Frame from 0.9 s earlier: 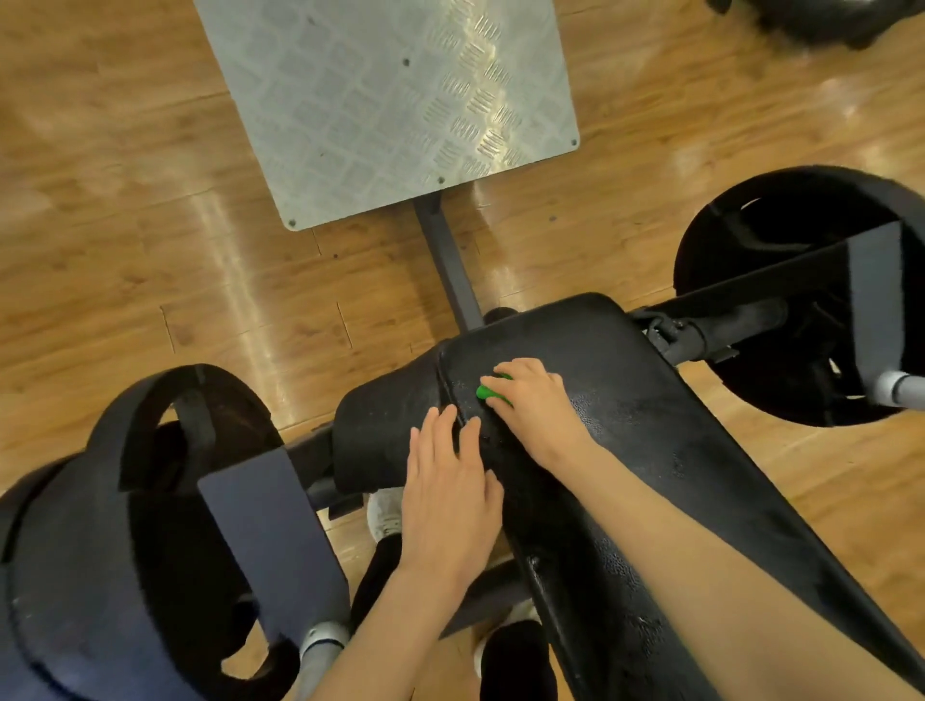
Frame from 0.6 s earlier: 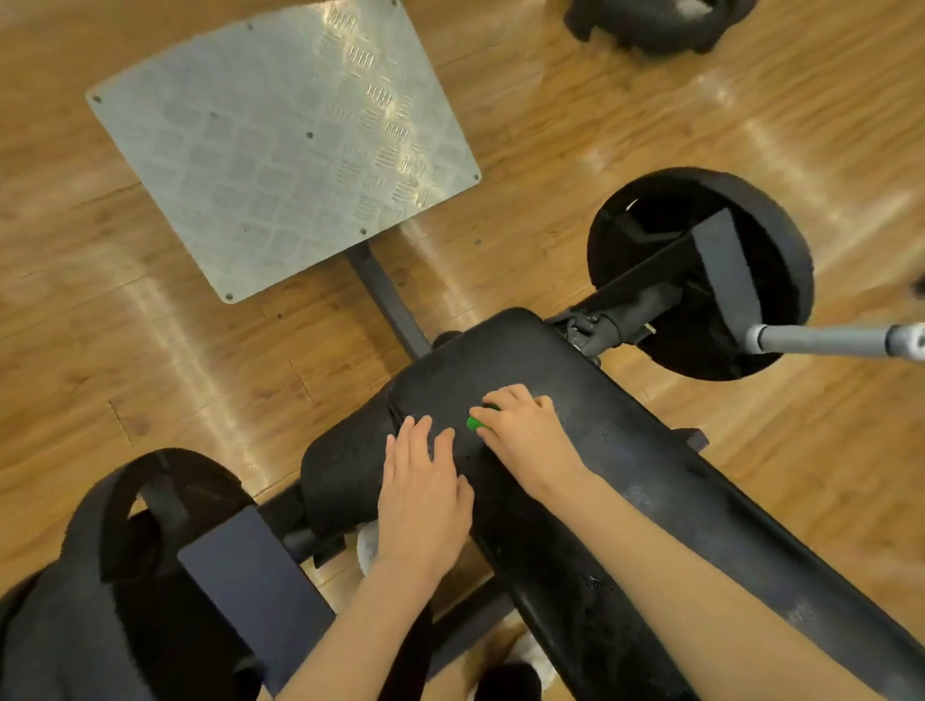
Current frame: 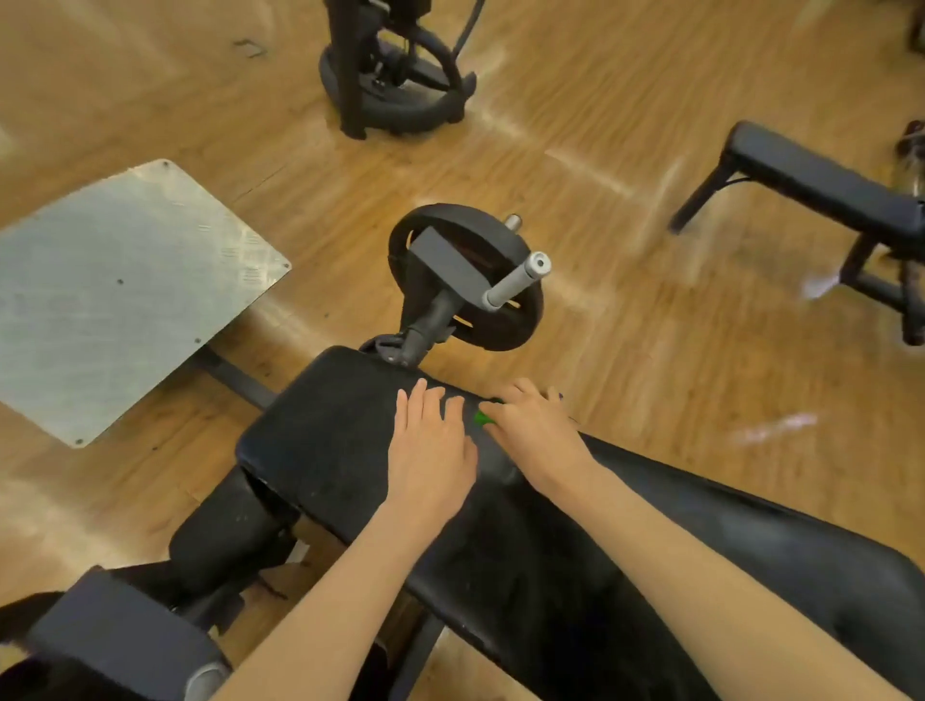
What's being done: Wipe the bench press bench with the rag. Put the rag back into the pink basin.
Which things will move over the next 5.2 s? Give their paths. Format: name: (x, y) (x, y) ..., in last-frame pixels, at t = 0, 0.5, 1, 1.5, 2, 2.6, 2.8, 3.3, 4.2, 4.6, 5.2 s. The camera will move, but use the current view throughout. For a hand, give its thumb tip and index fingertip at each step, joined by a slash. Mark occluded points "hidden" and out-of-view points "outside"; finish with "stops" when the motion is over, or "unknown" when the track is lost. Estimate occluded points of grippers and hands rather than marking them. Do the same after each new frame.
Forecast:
green rag with black trim: (481, 418) (898, 529) outside outside outside outside outside outside outside outside outside
left hand: (470, 420)/(460, 376) (911, 544)/(890, 472) outside outside outside outside outside outside outside outside outside
right hand: (484, 412)/(477, 398) (915, 544)/(887, 519) outside outside outside outside outside outside outside outside outside

